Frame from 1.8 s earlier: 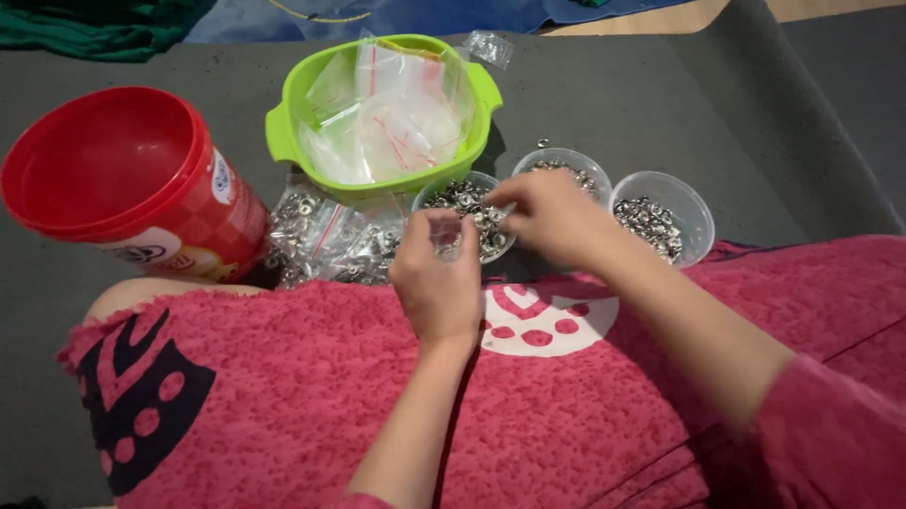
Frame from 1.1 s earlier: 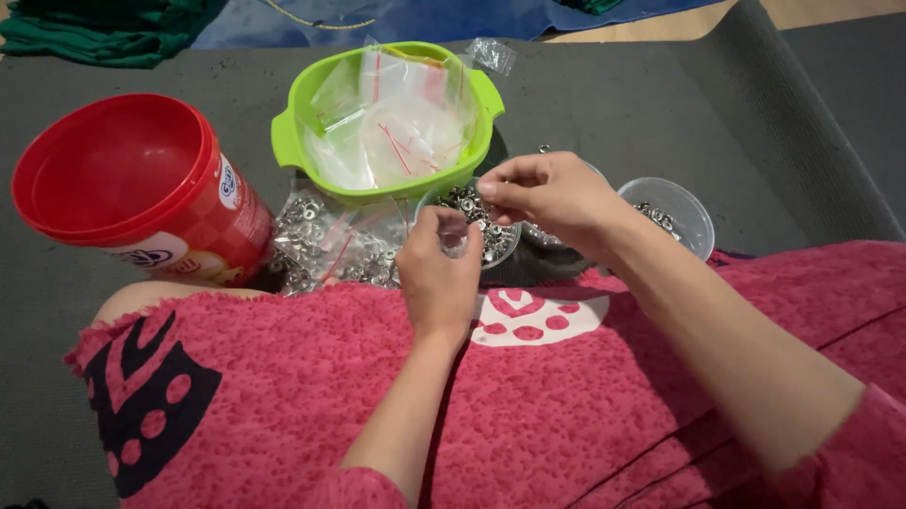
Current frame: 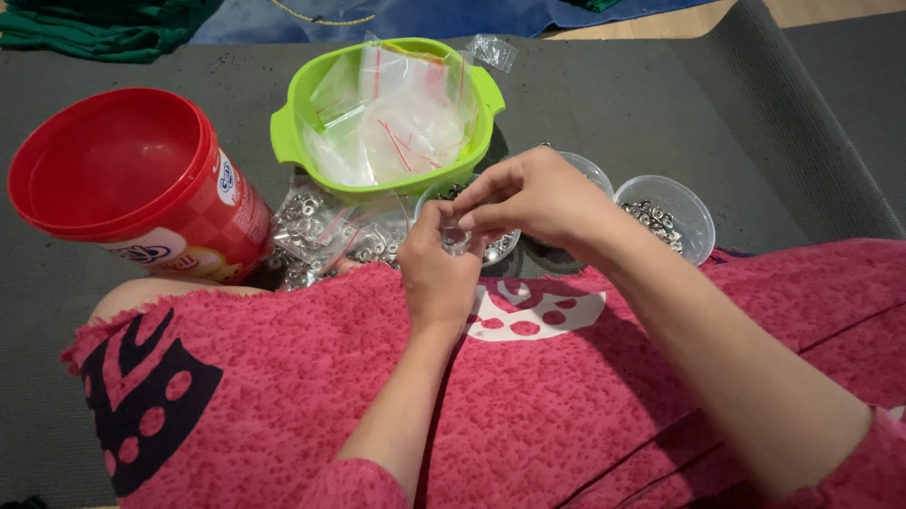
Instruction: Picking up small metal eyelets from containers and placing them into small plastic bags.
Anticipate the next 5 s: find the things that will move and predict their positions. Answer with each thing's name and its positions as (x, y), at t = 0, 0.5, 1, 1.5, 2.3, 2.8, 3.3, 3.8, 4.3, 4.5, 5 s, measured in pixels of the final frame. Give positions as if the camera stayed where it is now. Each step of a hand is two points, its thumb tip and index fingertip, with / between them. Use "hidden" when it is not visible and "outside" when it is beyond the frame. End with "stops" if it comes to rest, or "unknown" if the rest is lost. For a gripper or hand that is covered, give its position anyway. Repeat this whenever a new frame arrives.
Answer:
small clear zip bag: (454, 238) (451, 234) (458, 236) (463, 239) (456, 237) (424, 235) (432, 236) (446, 235) (457, 241) stops
pinch of silver metal eyelets: hidden hidden hidden hidden hidden hidden (472, 225) (467, 204) hidden hidden hidden
left hand: (480, 237)/(460, 218) (475, 222)/(460, 216) (480, 224)/(470, 218) (494, 227)/(476, 219) (481, 235)/(462, 220) (447, 214)/(431, 211) (456, 217)/(442, 214) (469, 223)/(458, 218) (482, 237)/(466, 227) stops
right hand: (461, 228)/(454, 212) (491, 189)/(477, 180) (552, 212)/(548, 205) (477, 202)/(479, 182) (479, 219)/(455, 209) (479, 242)/(462, 225) (475, 229)/(472, 221) (469, 209)/(473, 193) (465, 234)/(450, 217) (464, 235)/(445, 217) (456, 232)/(450, 214)

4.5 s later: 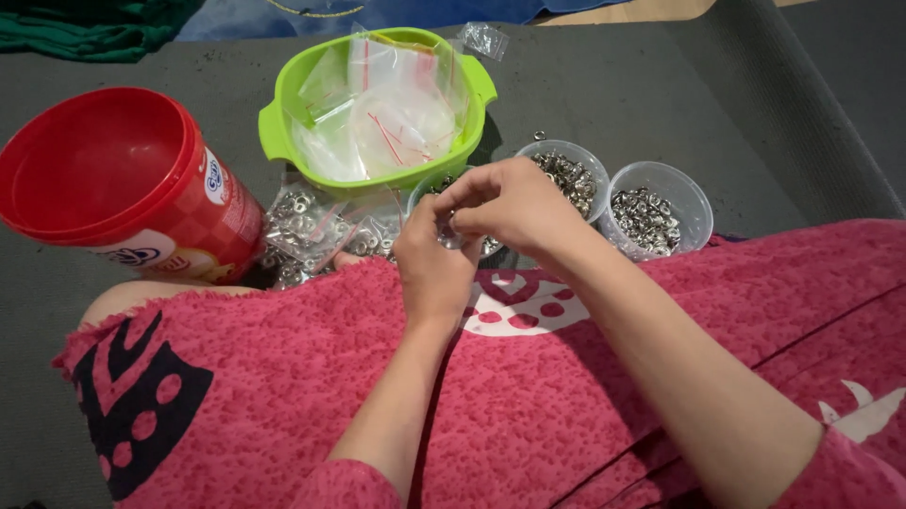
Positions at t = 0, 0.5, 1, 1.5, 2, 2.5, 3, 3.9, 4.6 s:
small clear zip bag: (449, 233) (446, 236) (451, 229) (565, 236) (579, 241) (575, 246) (530, 241) (517, 238) (414, 247)
left hand: (474, 228)/(459, 216) (469, 230)/(456, 212) (487, 207)/(466, 196) (598, 227)/(589, 213) (603, 242)/(595, 229) (608, 241)/(592, 232) (561, 230)/(553, 220) (543, 227)/(530, 214) (433, 233)/(423, 223)
right hand: (454, 228)/(435, 210) (446, 225)/(440, 207) (603, 186)/(598, 174) (640, 212)/(636, 204) (594, 227)/(579, 241) (572, 252)/(581, 242) (536, 218)/(529, 200) (530, 191)/(527, 183) (462, 203)/(459, 190)

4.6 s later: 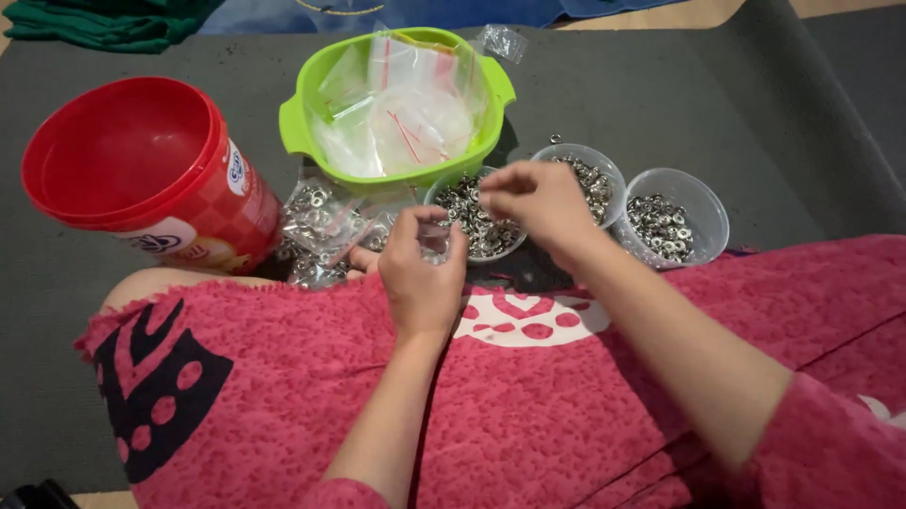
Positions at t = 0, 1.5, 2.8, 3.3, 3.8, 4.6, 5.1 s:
small clear zip bag: (433, 243) (530, 221) (581, 244) (596, 252) (595, 255) (326, 203) (326, 203)
left hand: (453, 230)/(443, 220) (515, 150)/(517, 141) (625, 245)/(596, 217) (619, 280)/(604, 205) (615, 232)/(590, 214) (441, 147)/(443, 148) (438, 145)/(399, 131)
right hand: (482, 202)/(480, 189) (652, 233)/(652, 224) (578, 224)/(580, 233) (602, 254)/(596, 251) (613, 237)/(609, 229) (616, 222)/(615, 199) (603, 244)/(597, 219)

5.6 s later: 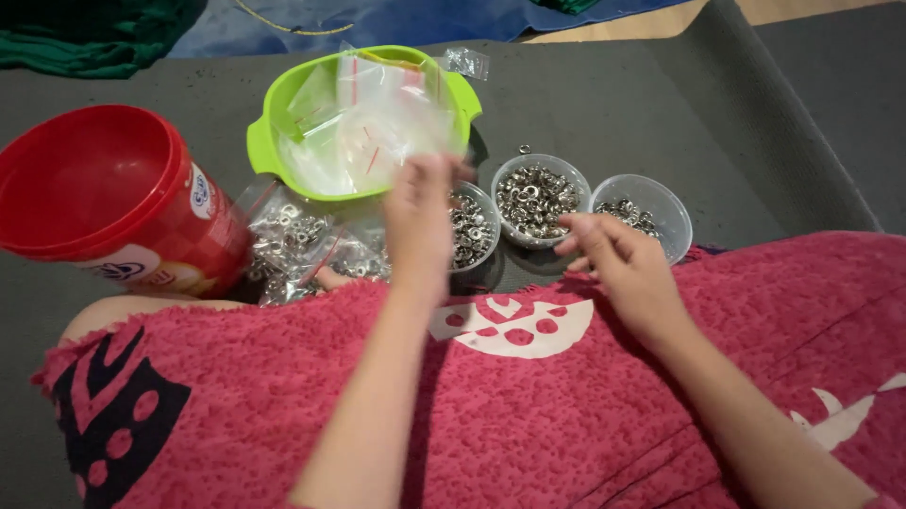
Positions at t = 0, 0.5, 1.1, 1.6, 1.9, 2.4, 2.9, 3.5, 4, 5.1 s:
small clear zip bag: (432, 153) (577, 214) (544, 206) (554, 269) (550, 258) (557, 264) (554, 263) (536, 266) (521, 269) (413, 238)
left hand: (435, 147)/(462, 167) (572, 236)/(566, 232) (547, 247)/(543, 259) (550, 290)/(559, 235) (560, 295)/(545, 231) (563, 277)/(546, 234) (543, 278)/(543, 237) (541, 263)/(536, 252) (514, 257)/(515, 243) (430, 220)/(417, 206)
right hand: (575, 221)/(552, 221) (593, 219)/(611, 192) (570, 241)/(566, 245) (563, 272)/(559, 280) (551, 251)/(540, 266) (548, 244)/(543, 253) (549, 266)/(538, 258) (540, 278)/(516, 278) (511, 275)/(500, 269) (452, 183)/(444, 182)

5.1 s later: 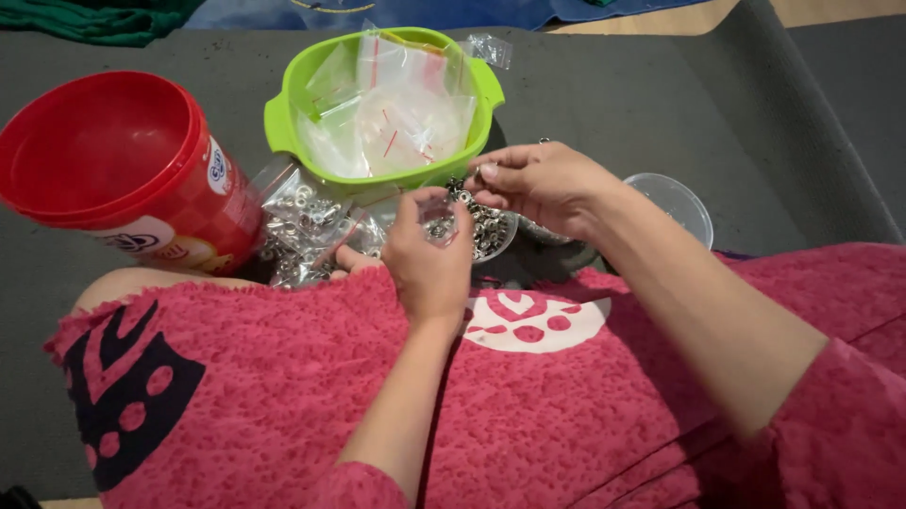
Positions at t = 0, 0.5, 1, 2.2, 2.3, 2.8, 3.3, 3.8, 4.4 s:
pinch of silver metal eyelets: (477, 175) (458, 193) (464, 191) hidden hidden hidden hidden hidden hidden
left hand: (458, 206)/(445, 191) (466, 215)/(450, 196) (480, 218)/(451, 199) (483, 225)/(454, 203) (479, 225)/(456, 203) (484, 224)/(459, 203) (473, 220)/(453, 198) (466, 212)/(450, 196) (471, 216)/(459, 201)
right hand: (481, 170)/(471, 169) (460, 190)/(454, 189) (463, 201)/(444, 191) (441, 221)/(437, 212) (448, 220)/(441, 212) (459, 225)/(448, 217) (447, 224)/(428, 206) (555, 194)/(553, 189) (556, 225)/(551, 217)

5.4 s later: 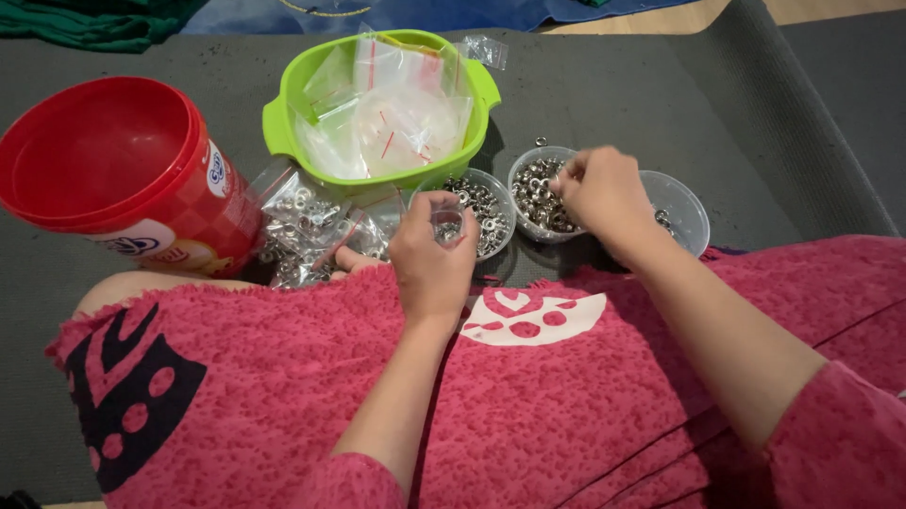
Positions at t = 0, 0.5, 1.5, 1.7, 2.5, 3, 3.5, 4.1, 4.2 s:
small clear zip bag: (447, 225) (456, 232) (455, 231) (453, 234) (423, 225) (430, 226) (448, 223) stops
left hand: (467, 215)/(459, 203) (478, 227)/(459, 214) (474, 225)/(457, 212) (473, 226)/(456, 211) (443, 207)/(428, 198) (451, 213)/(438, 204) (468, 218)/(455, 210) (465, 224)/(453, 211) (467, 227)/(452, 210)
right hand: (559, 190)/(559, 200) (463, 209)/(460, 219) (444, 206)/(438, 201) (442, 216)/(436, 209) (461, 249)/(464, 249) (479, 210)/(474, 202) (434, 174)/(432, 161) (441, 192)/(433, 182) (435, 197)/(426, 189)

